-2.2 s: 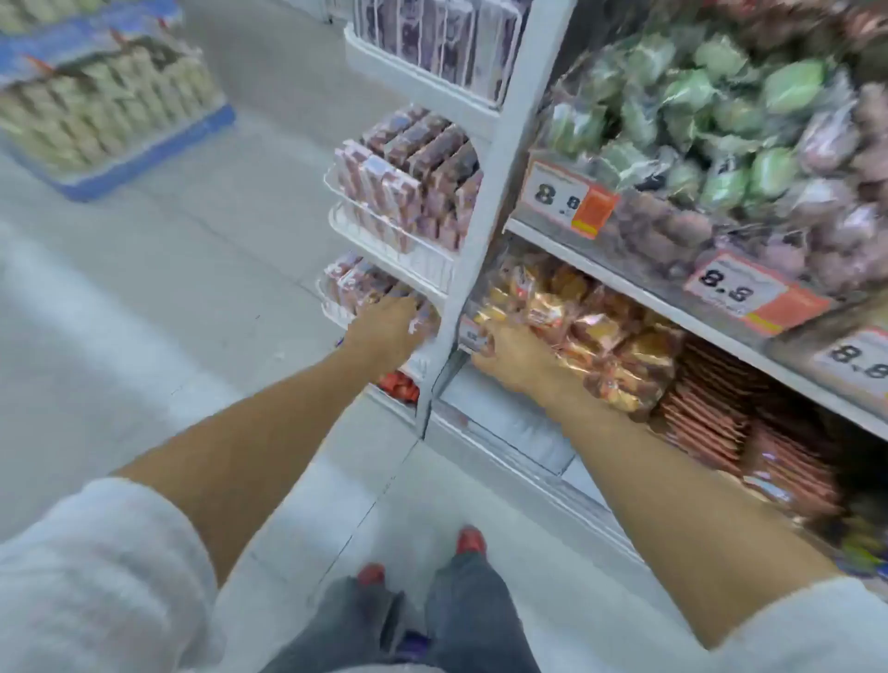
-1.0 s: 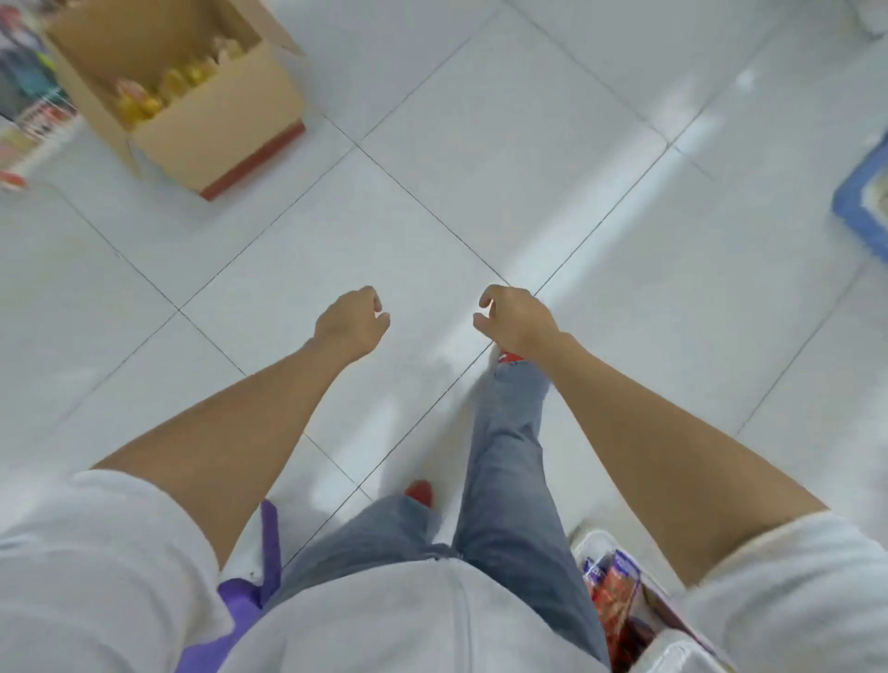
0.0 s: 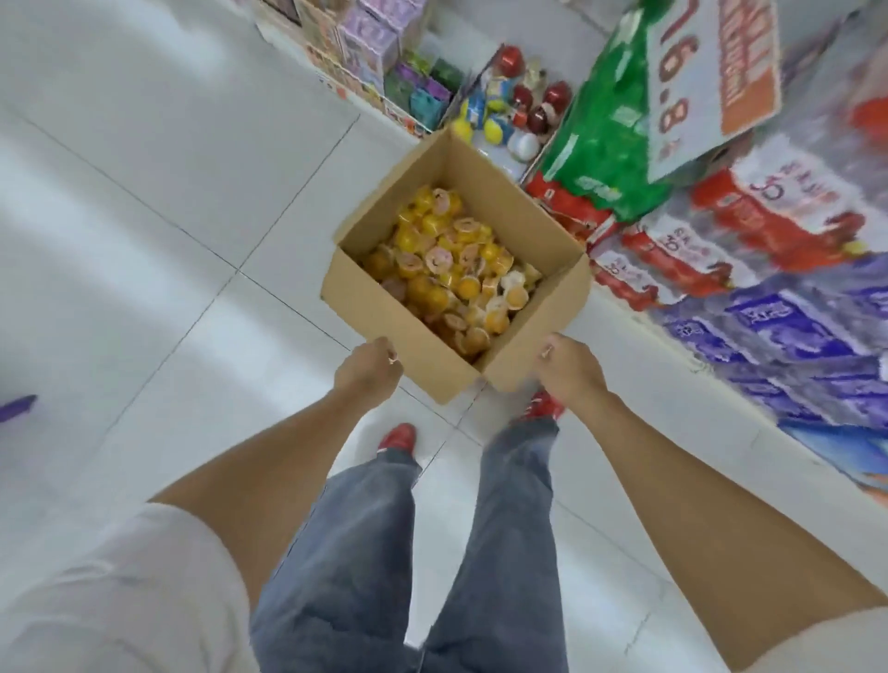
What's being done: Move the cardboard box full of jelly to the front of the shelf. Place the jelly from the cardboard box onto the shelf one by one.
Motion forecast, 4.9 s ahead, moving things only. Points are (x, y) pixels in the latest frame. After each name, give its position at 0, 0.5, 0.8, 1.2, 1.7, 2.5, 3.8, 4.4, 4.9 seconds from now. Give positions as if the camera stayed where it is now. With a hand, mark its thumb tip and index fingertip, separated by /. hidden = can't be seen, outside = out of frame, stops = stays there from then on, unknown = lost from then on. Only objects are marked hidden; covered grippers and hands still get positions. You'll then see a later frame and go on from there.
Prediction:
open cardboard box of jelly: (455, 266) (450, 273) (459, 266) (447, 288) (378, 419) (91, 604) outside outside outside
left hand: (392, 361)/(391, 355) (430, 325)/(408, 338) (417, 333)/(416, 339) (394, 357)/(395, 356) (296, 513)/(297, 514) outside outside outside outside
right hand: (543, 356)/(546, 366) (525, 244)/(530, 207) (516, 217)/(525, 205) (505, 229)/(512, 226) (397, 333)/(403, 333) (10, 521)/(18, 522) outside outside outside

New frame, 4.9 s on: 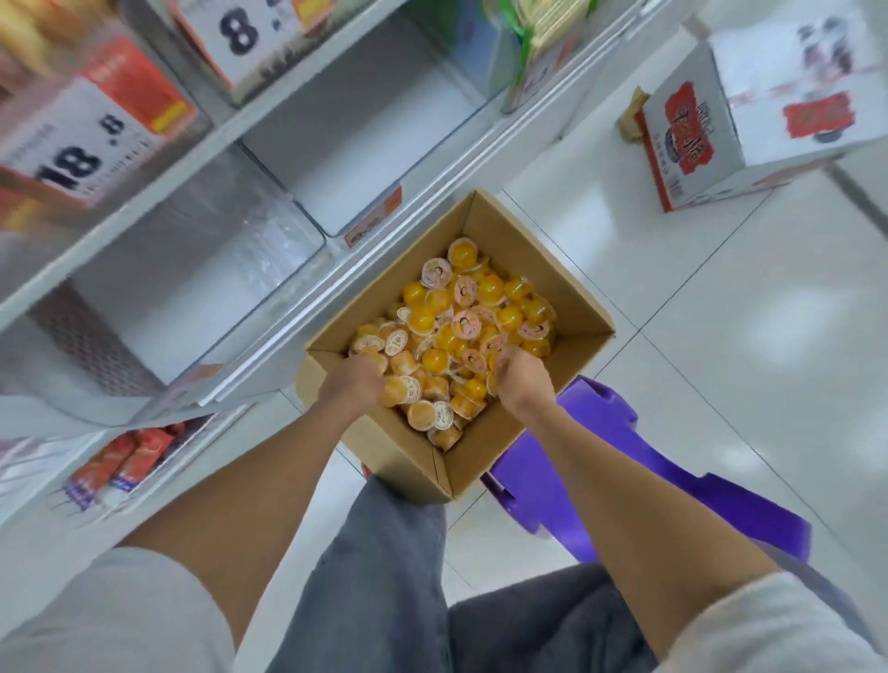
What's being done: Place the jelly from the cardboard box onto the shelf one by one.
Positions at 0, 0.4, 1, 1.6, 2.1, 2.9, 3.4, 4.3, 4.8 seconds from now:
yellow jelly cup with pink lid: hidden hidden hidden hidden (418, 314) (378, 197) (273, 96) (245, 110) (251, 121)
yellow jelly cup with pink lid: hidden hidden hidden (464, 297) (458, 298) (384, 144) (303, 74) (275, 81) (266, 73)
left hand: (371, 376)/(372, 382) (373, 367)/(385, 377) (397, 352)/(405, 349) (404, 340)/(415, 334) (434, 323)/(407, 309) (384, 178)/(383, 182) (269, 87)/(250, 90) (272, 123)/(231, 94) (348, 145)/(357, 142)
right hand: (505, 369)/(500, 367) (493, 330)/(489, 323) (482, 289)/(479, 295) (471, 290)/(452, 280) (461, 292)/(445, 282) (393, 132)/(385, 120) (315, 73)/(315, 72) (310, 90)/(274, 64) (378, 105)/(361, 100)

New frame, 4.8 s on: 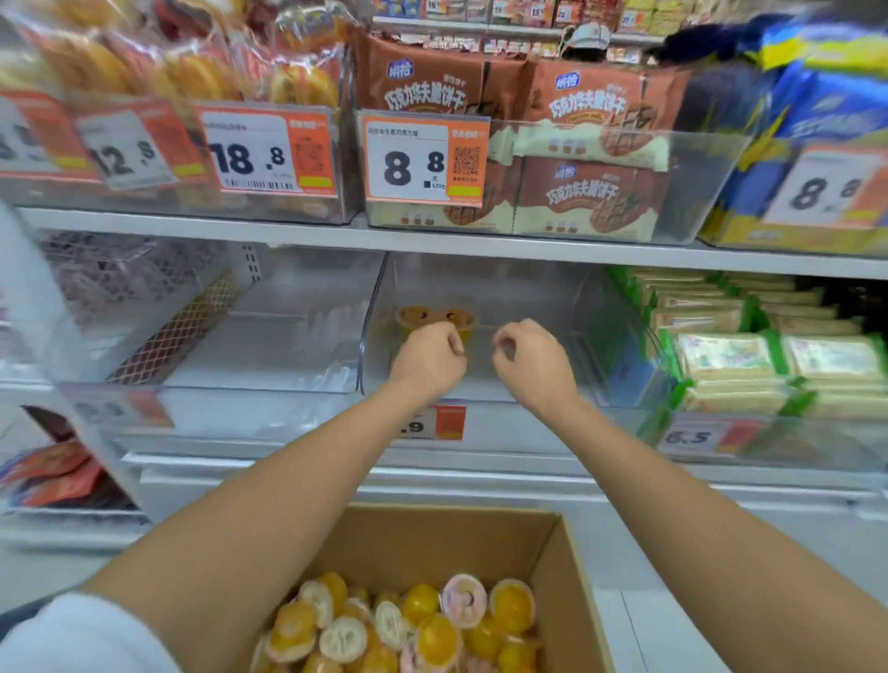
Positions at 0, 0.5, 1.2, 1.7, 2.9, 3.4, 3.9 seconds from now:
yellow jelly cup with pink lid: (463, 599) (463, 599) (466, 610) (463, 523) (491, 329) stops
yellow jelly cup with pink lid: (512, 605) (507, 606) (501, 607) (500, 507) (529, 333) stops
left hand: (455, 361)/(463, 360) (429, 589)/(434, 573) (456, 609)/(443, 615) (459, 509)/(463, 497) (482, 321)/(474, 319) (482, 335)/(490, 316) (472, 413)/(468, 416)
right hand: (504, 353)/(494, 344) (496, 601)/(495, 586) (489, 628)/(505, 594) (480, 527)/(502, 481) (513, 328)/(524, 330) (526, 324)/(524, 317) (505, 420)/(507, 420)

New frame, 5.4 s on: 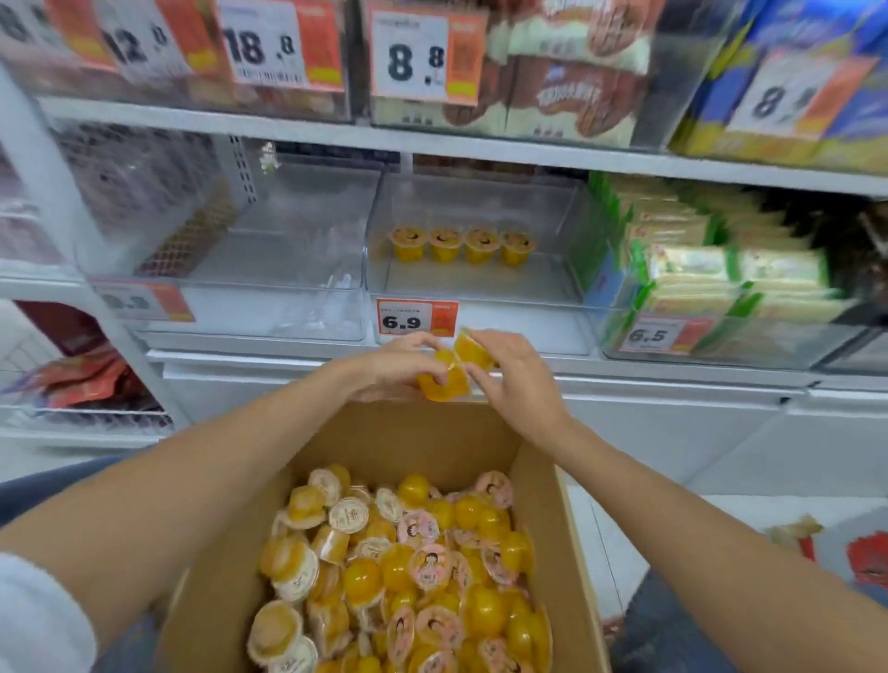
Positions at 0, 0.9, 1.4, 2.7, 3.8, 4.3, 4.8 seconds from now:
yellow jelly cup with pink lid: (443, 379) (427, 265) (415, 255) (405, 260) stops
yellow jelly cup with pink lid: (475, 351) (463, 280) (454, 266) (446, 262) stops
yellow jelly cup with pink lid: hidden hidden hidden hidden (456, 406) (504, 258) (492, 272)
yellow jelly cup with pink lid: hidden hidden hidden hidden (497, 386) (554, 234) (532, 273)
left hand: (450, 386)/(455, 363) (437, 282)/(426, 263) (408, 264)/(418, 261) (406, 493)/(404, 485) (453, 389)/(455, 399) (508, 242)/(507, 252) (481, 249)/(474, 241)
right hand: (467, 368)/(469, 333) (471, 271)/(481, 273) (458, 265)/(468, 260) (477, 477)/(481, 458) (517, 377)/(507, 381) (574, 229)/(559, 242) (534, 269)/(532, 269)

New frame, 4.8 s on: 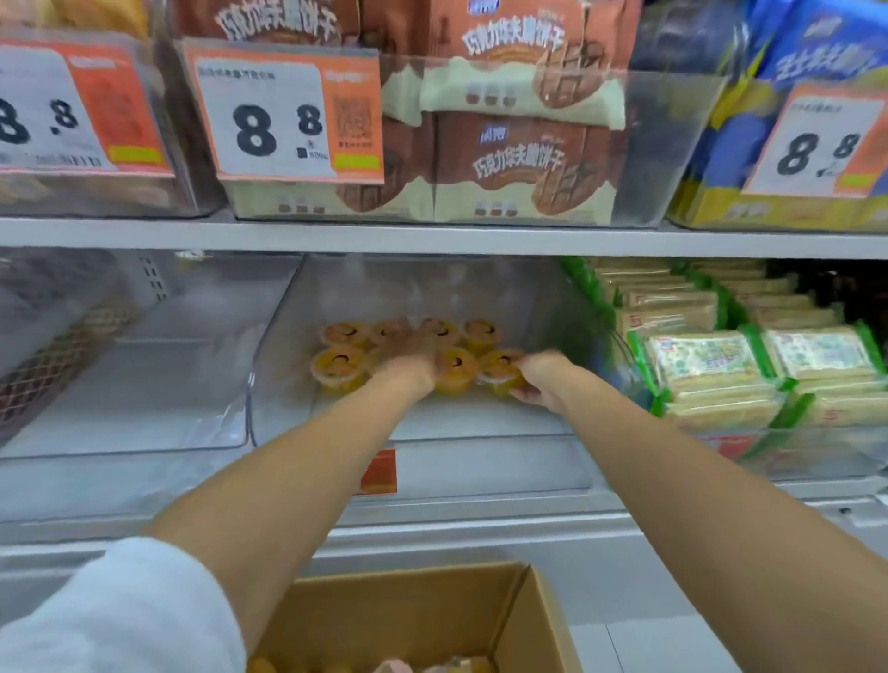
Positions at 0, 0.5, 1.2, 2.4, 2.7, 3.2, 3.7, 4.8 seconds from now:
yellow jelly cup with pink lid: hidden hidden hidden outside outside (349, 465) (367, 412) hidden
yellow jelly cup with pink lid: hidden hidden hidden outside (430, 648) (429, 432) (417, 406) (392, 403)
left hand: (435, 347)/(426, 335) (461, 369)/(465, 353) (447, 376)/(445, 373) outside (356, 670)/outside (332, 430)/(336, 451) (355, 405)/(343, 402) (368, 404)/(363, 410)
right hand: (505, 365)/(503, 362) (489, 377)/(495, 358) (498, 363)/(484, 348) outside/(461, 665) outside/(433, 631) (405, 461)/(421, 386) (411, 424)/(420, 414) (442, 383)/(432, 390)

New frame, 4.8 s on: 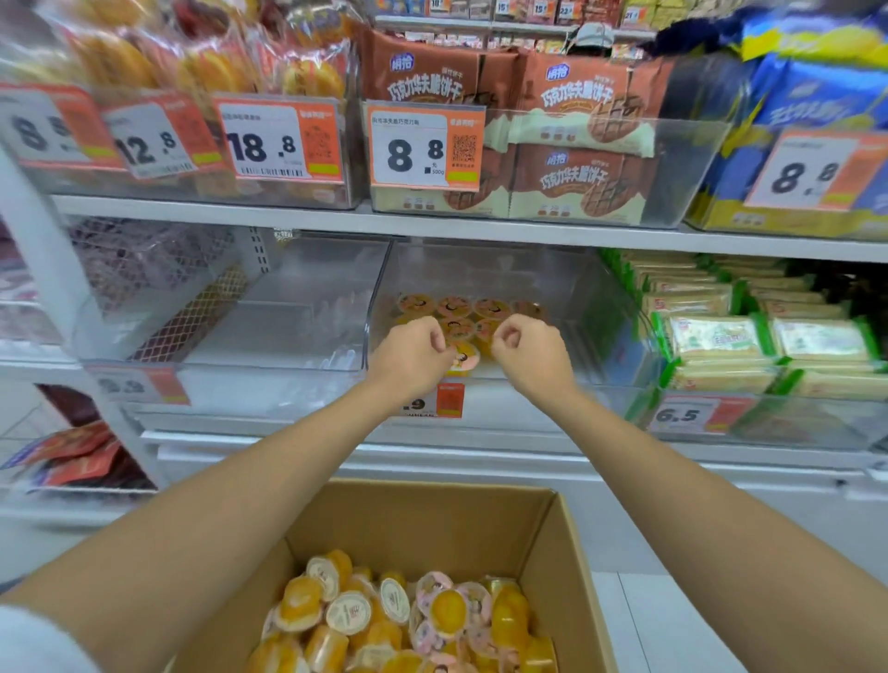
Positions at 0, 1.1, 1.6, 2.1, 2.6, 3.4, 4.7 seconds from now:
yellow jelly cup with pink lid: hidden (450, 617) (439, 508) (484, 345) (502, 370) (498, 370) (505, 357)
yellow jelly cup with pink lid: hidden (492, 619) (486, 511) (545, 347) (547, 372) (544, 370) (555, 358)
left hand: (446, 353)/(442, 357) (447, 619)/(443, 597) (419, 496)/(444, 522) (523, 331)/(508, 363) (510, 353)/(485, 365) (511, 366)/(507, 338) outside/(428, 654)
right hand: (501, 342)/(494, 346) (482, 628)/(490, 597) (487, 480)/(469, 508) (530, 331)/(531, 348) (551, 369)/(562, 375) (542, 371)/(557, 367) (493, 635)/(497, 648)

